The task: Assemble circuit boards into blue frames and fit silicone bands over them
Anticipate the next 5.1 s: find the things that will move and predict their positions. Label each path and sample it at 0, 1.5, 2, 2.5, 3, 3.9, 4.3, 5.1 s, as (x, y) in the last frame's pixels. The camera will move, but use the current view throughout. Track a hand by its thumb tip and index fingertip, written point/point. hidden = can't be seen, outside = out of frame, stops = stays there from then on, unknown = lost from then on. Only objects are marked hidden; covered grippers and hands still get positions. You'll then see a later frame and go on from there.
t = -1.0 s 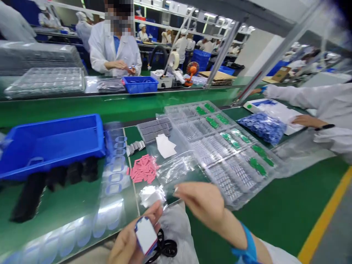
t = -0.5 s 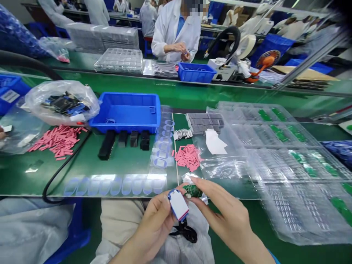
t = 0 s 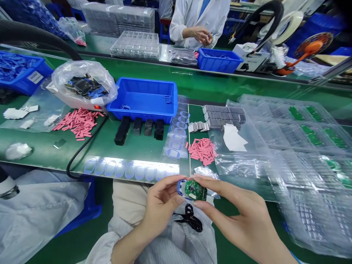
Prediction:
blue frame with white backing: (185, 188) (193, 200) (194, 196) (193, 190) (184, 172) hidden hidden hidden
green circuit board: (195, 190) (195, 196) (194, 202) (195, 193) (184, 172) hidden hidden hidden
left hand: (186, 197)/(184, 178) (185, 205)/(195, 188) (184, 201)/(192, 185) (190, 203)/(191, 177) (181, 182)/(183, 161) (155, 167)/(163, 162) (152, 179)/(159, 171) (177, 221)/(186, 194)
right hand: (198, 198)/(197, 180) (198, 203)/(198, 196) (198, 197)/(196, 191) (202, 191)/(197, 182) (194, 177)/(189, 164) (157, 139)/(165, 139) (164, 134)/(168, 137) (190, 193)/(186, 198)

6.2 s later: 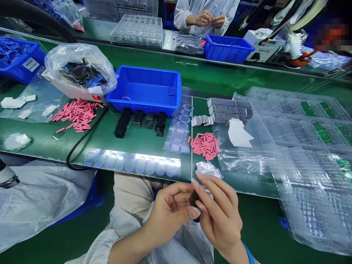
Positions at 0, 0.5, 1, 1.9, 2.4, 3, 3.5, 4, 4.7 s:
dark LCD glass panel: (194, 198) (189, 190) (189, 198) (195, 205) (199, 211) (185, 192) (202, 187) (212, 188) (205, 207)
blue plastic frame: (170, 91) (170, 91) (170, 91) (170, 91) (170, 91) (170, 91) (170, 91) (168, 87) (190, 182)
left hand: (200, 213)/(200, 190) (193, 198)/(190, 185) (198, 207)/(191, 189) (204, 229)/(205, 198) (213, 241)/(209, 204) (184, 187)/(191, 169) (186, 152)/(186, 141) (173, 87)/(171, 84) (188, 198)/(183, 185)
right hand: (202, 200)/(194, 183) (205, 195)/(202, 196) (196, 199)/(184, 185) (205, 197)/(203, 201) (205, 199)/(204, 204) (207, 180)/(210, 169) (211, 201)/(204, 180) (226, 198)/(218, 178) (217, 221)/(211, 190)

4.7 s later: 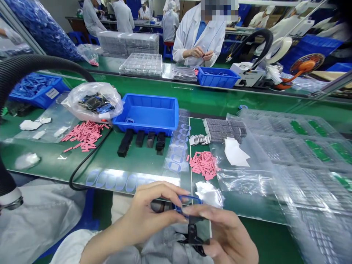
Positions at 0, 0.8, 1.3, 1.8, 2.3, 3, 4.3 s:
dark LCD glass panel: (200, 230) (190, 208) (189, 207) (168, 180) (167, 199) (185, 254) hidden
blue plastic frame: (188, 204) (189, 207) (190, 206) (169, 182) (167, 201) (185, 255) hidden
white backlight panel: hidden hidden hidden hidden (182, 186) (199, 227) (136, 222)
left hand: (186, 220)/(180, 207) (184, 225)/(173, 200) (185, 220)/(174, 192) (163, 178)/(168, 171) (158, 195)/(179, 194) outside/(198, 248) unknown
right hand: (212, 246)/(205, 212) (205, 216)/(201, 201) (197, 217)/(194, 190) (189, 147)/(190, 136) (186, 194)/(179, 171) (190, 233)/(185, 218) (141, 221)/(132, 217)

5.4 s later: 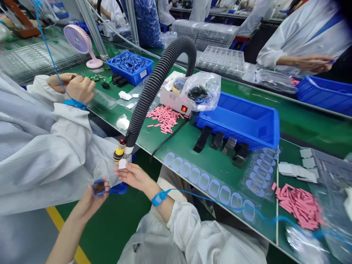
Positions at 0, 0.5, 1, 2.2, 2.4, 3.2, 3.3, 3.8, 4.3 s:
dark LCD glass panel: (99, 188) (159, 189) (325, 258) hidden hidden hidden hidden hidden hidden
blue plastic frame: (99, 188) (159, 189) (325, 259) (312, 243) (298, 239) (298, 239) (303, 243) (319, 253) (320, 245)
white backlight panel: (123, 164) (178, 200) outside (315, 245) (298, 238) (297, 236) (302, 241) (318, 251) (320, 244)
pink connector strip: hidden hidden hidden hidden hidden (314, 254) (324, 261) outside (343, 261)
left hand: (98, 181)/(105, 179) (155, 183)/(159, 179) (307, 249)/(307, 231) (322, 254)/(304, 226) (293, 231)/(284, 217) (286, 219)/(294, 222) (290, 224)/(297, 225) (307, 237)/(310, 234) (314, 241)/(301, 221)
right hand: (125, 163)/(119, 164) (181, 207)/(171, 195) outside/(314, 254) outside/(321, 253) (332, 252)/(316, 226) (335, 260)/(329, 258) (338, 263)/(331, 260) outside outside/(333, 245)

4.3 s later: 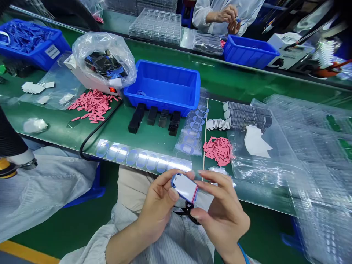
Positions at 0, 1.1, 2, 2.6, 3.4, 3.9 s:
dark LCD glass panel: hidden hidden (169, 157) (188, 149) (34, 229) (16, 204)
blue plastic frame: (184, 188) (171, 188) (169, 157) (188, 149) (34, 229) (16, 204)
blue oval faceplate band: hidden hidden hidden (193, 152) (71, 174) (65, 186)
left hand: (176, 187)/(182, 172) (168, 191)/(174, 182) (167, 152)/(172, 150) (187, 146)/(189, 140) (27, 229)/(38, 215) (20, 199)/(20, 194)
right hand: (193, 207)/(199, 182) (179, 193)/(182, 173) (198, 190)/(192, 186) (194, 157)/(194, 147) (72, 174)/(64, 177) (65, 181)/(58, 186)

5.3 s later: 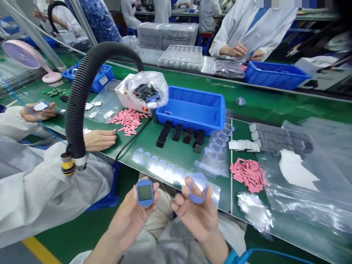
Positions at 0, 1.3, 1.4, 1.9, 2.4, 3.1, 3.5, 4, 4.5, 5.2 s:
dark LCD glass panel: (145, 193) (218, 190) (220, 190) (158, 211) (91, 189) (233, 201) (240, 201) (240, 198) (245, 200) (253, 205)
blue plastic frame: (145, 193) (219, 191) (220, 191) (158, 211) (91, 189) (234, 202) (241, 202) (240, 199) (245, 201) (253, 206)
blue oval faceplate band: (198, 188) (269, 211) (272, 212) (278, 222) (269, 230) outside outside outside outside outside
left hand: (139, 187)/(145, 180) (207, 181)/(222, 181) (207, 181)/(226, 183) (153, 204)/(158, 200) (92, 185)/(98, 183) (220, 190)/(235, 192) (230, 190)/(241, 187) (224, 187)/(242, 187) (229, 190)/(244, 188) (234, 195)/(254, 191)
right hand: (207, 186)/(184, 183) (289, 218)/(254, 198) (296, 223)/(256, 200) (309, 237)/(261, 207) (295, 246)/(248, 217) outside/(292, 248) unknown

